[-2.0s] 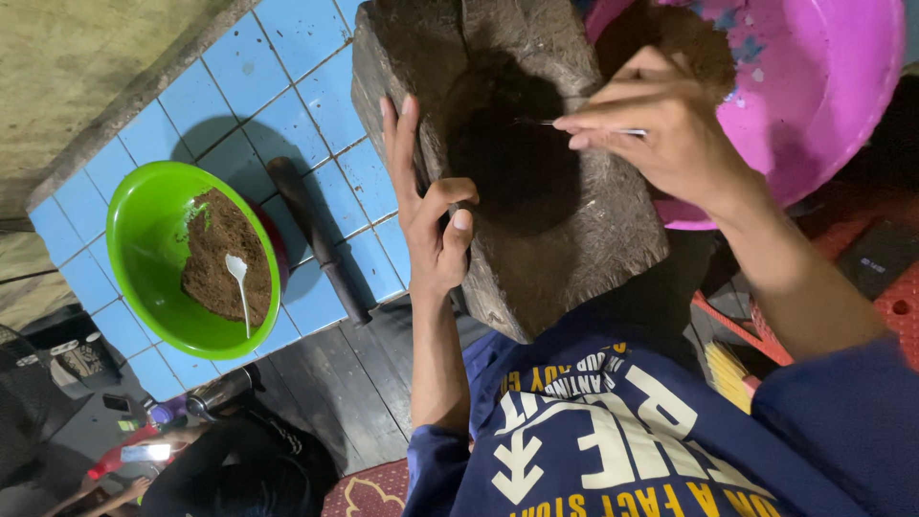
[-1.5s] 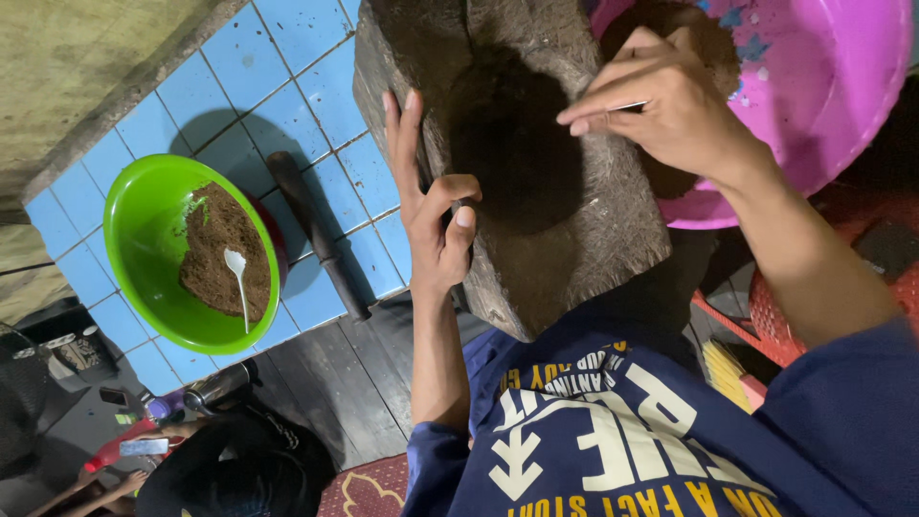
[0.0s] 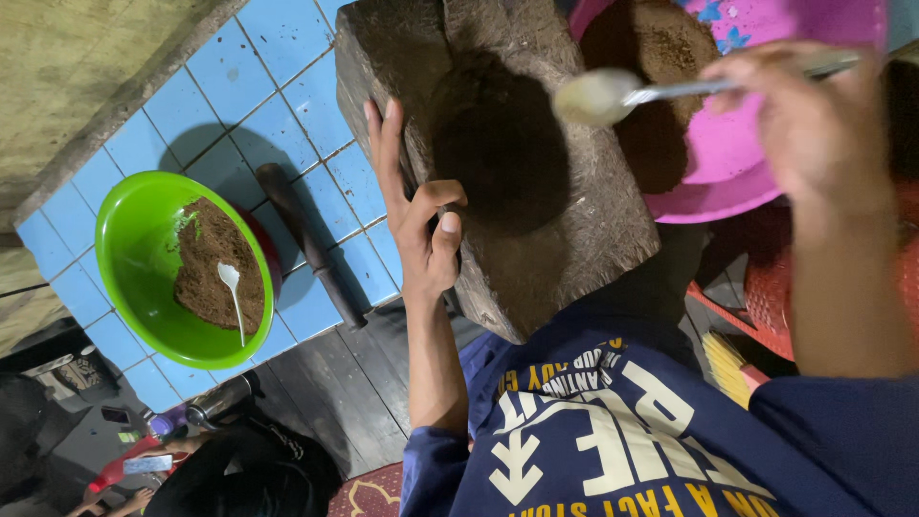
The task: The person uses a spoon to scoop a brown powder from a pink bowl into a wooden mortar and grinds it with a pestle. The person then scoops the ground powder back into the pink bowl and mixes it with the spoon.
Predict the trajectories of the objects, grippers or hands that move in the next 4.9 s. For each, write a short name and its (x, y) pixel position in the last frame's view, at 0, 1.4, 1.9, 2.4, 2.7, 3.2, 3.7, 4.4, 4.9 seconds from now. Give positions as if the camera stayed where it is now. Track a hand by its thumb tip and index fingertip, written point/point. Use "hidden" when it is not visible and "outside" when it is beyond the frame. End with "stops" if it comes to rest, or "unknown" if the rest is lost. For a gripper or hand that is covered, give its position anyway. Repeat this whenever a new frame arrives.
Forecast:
metal spoon: (689, 88) (551, 152) (552, 165) (684, 93) (759, 38) (553, 136) (546, 173) (554, 178) (542, 180)
right hand: (739, 71)/(732, 66) (549, 161)/(548, 149) (558, 168)/(554, 158) (735, 66)/(719, 70) (776, 50)/(771, 28) (560, 149)/(555, 133) (557, 182)/(546, 163) (562, 183)/(562, 175) (554, 184)/(542, 179)

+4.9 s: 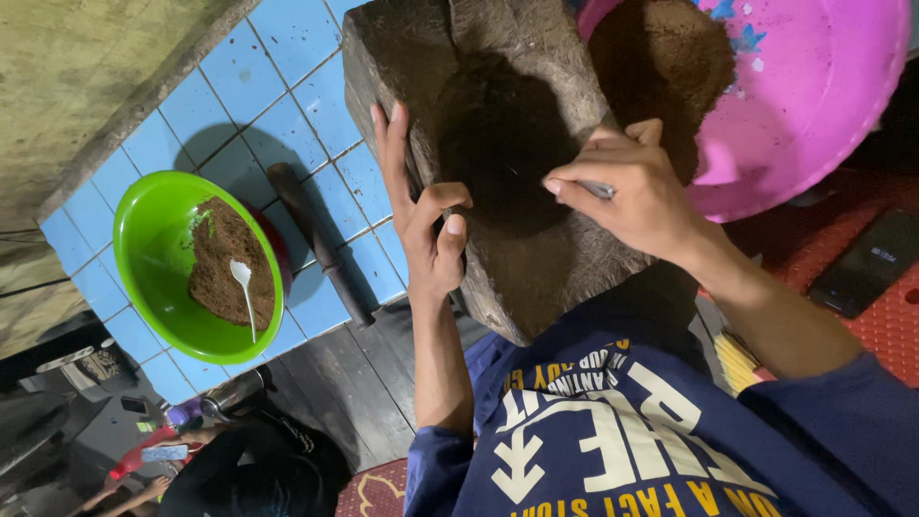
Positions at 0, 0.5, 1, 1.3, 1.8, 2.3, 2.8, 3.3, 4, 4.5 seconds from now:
metal spoon: (550, 180) (622, 156) (772, 47) (604, 134) (568, 157) (554, 175) (551, 179) (555, 184) (770, 58) (573, 138)
right hand: (562, 183)/(550, 178) (661, 127)/(647, 133) (778, 51)/(772, 40) (623, 144)/(617, 130) (576, 167)/(573, 150) (556, 182)/(550, 178) (566, 179)/(542, 173) (586, 179)/(568, 178) (776, 71)/(772, 56) (576, 155)/(576, 137)

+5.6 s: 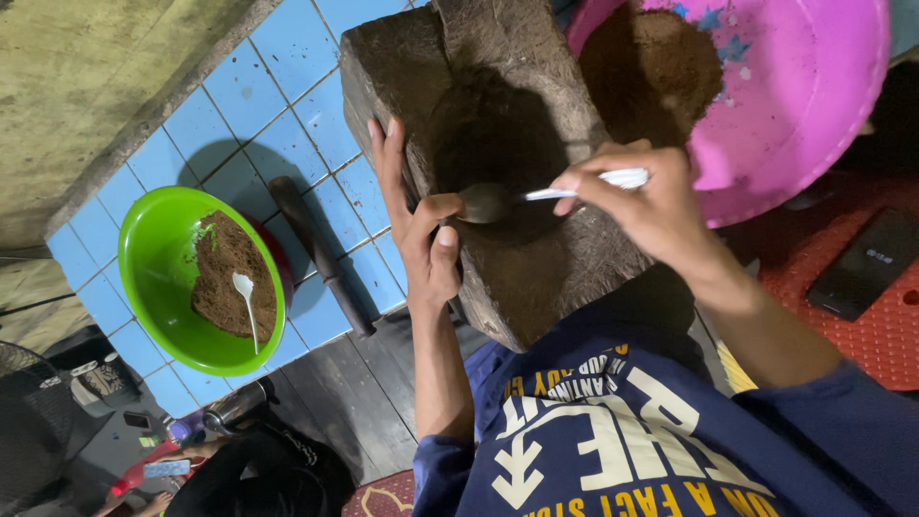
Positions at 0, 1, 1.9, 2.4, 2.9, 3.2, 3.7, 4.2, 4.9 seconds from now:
metal spoon: (549, 194) (643, 125) (542, 185) (610, 144) (734, 75) (581, 134) (552, 180) (540, 180) (545, 190)
left hand: (451, 235)/(468, 214) (431, 233)/(472, 220) (433, 236)/(469, 214) (425, 232)/(471, 219) (432, 231)/(473, 221) stops
right hand: (574, 191)/(560, 191) (665, 131)/(667, 130) (546, 191)/(543, 186) (656, 113)/(635, 143) (722, 94)/(737, 73) (587, 162)/(590, 135) (561, 188)/(560, 172) (542, 194)/(536, 175) (543, 191)/(539, 184)

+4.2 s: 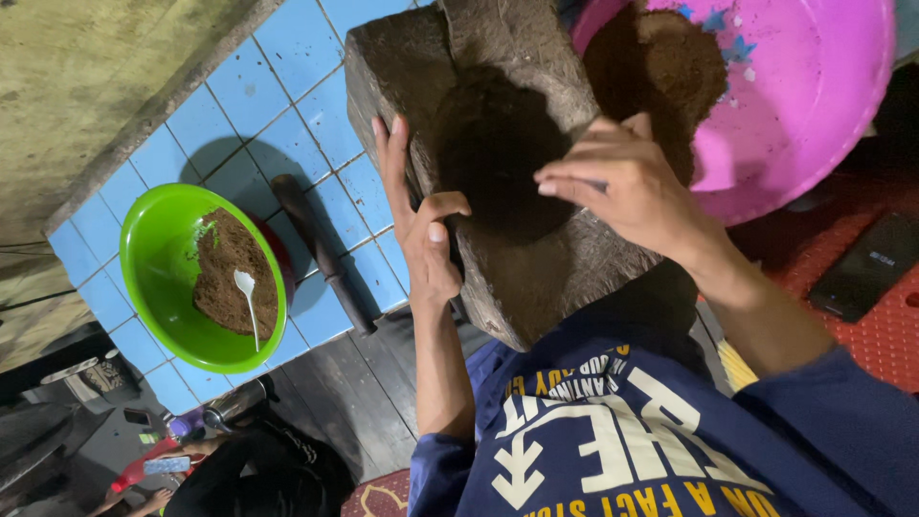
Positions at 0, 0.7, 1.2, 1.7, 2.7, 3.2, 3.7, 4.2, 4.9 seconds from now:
metal spoon: (543, 178) (547, 188) (566, 167) (732, 82) (556, 175) (550, 170) (546, 180) (541, 203) (538, 206)
right hand: (545, 192)/(539, 173) (546, 189)/(542, 182) (591, 162)/(579, 178) (735, 94)/(743, 76) (564, 178)/(555, 164) (557, 175)/(549, 160) (550, 190)/(544, 177) (537, 209)/(536, 201) (546, 210)/(535, 199)

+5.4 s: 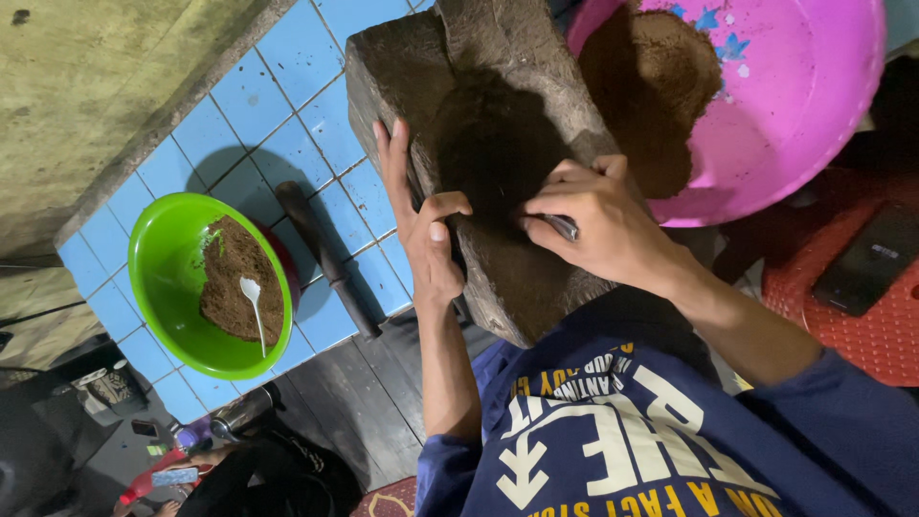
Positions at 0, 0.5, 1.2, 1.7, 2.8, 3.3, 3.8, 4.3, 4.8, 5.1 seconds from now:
metal spoon: (531, 211) (650, 103) (579, 137) (561, 153) (558, 189) (566, 203) (560, 102) (510, 125) (566, 147) (574, 137)
left hand: (435, 227)/(472, 210) (431, 229)/(474, 216) (462, 229)/(477, 214) (461, 230)/(479, 216) (460, 231)/(478, 216) (458, 231)/(478, 216) stops
right hand: (532, 220)/(525, 213) (686, 91)/(655, 93) (592, 166)/(592, 142) (568, 179)/(559, 155) (561, 198)/(556, 185) (557, 202)/(574, 208) (531, 111)/(542, 120) (488, 144)/(483, 134) (563, 160)/(554, 149) (570, 149)/(569, 137)

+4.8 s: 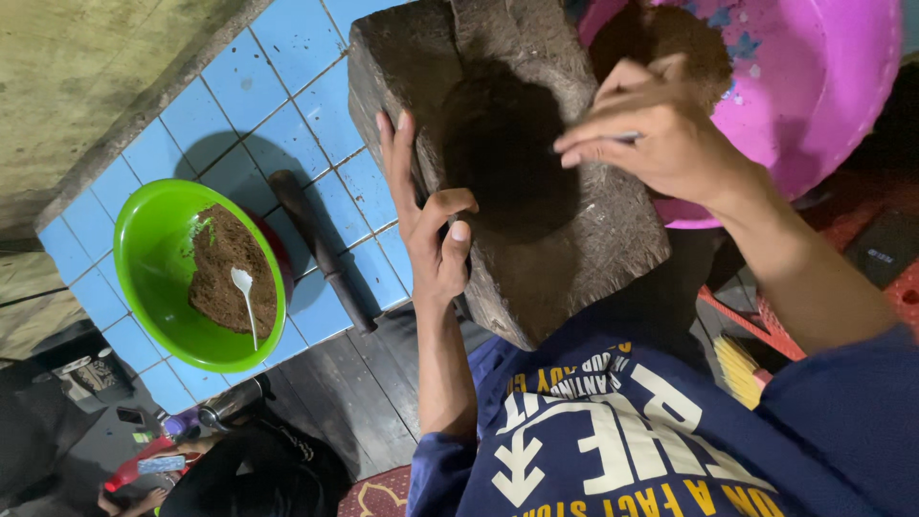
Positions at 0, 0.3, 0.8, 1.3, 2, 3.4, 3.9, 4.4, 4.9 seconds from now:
metal spoon: (574, 142) (582, 132) (546, 202) (534, 200) (548, 163) (560, 194) (784, 57) (753, 77) (653, 125)
left hand: (460, 223)/(484, 211) (459, 224)/(483, 212) (459, 222)/(483, 210) (465, 225)/(479, 209) (464, 224)/(478, 208) (461, 227)/(483, 209) (464, 230)/(484, 208) (474, 235)/(481, 210) (480, 238)/(472, 213)
right hand: (571, 156)/(561, 144) (578, 144)/(578, 132) (533, 203)/(543, 206) (543, 193)/(539, 194) (544, 170)/(542, 175) (558, 198)/(548, 190) (834, 64)/(817, 59) (777, 86)/(760, 81) (684, 147)/(650, 127)

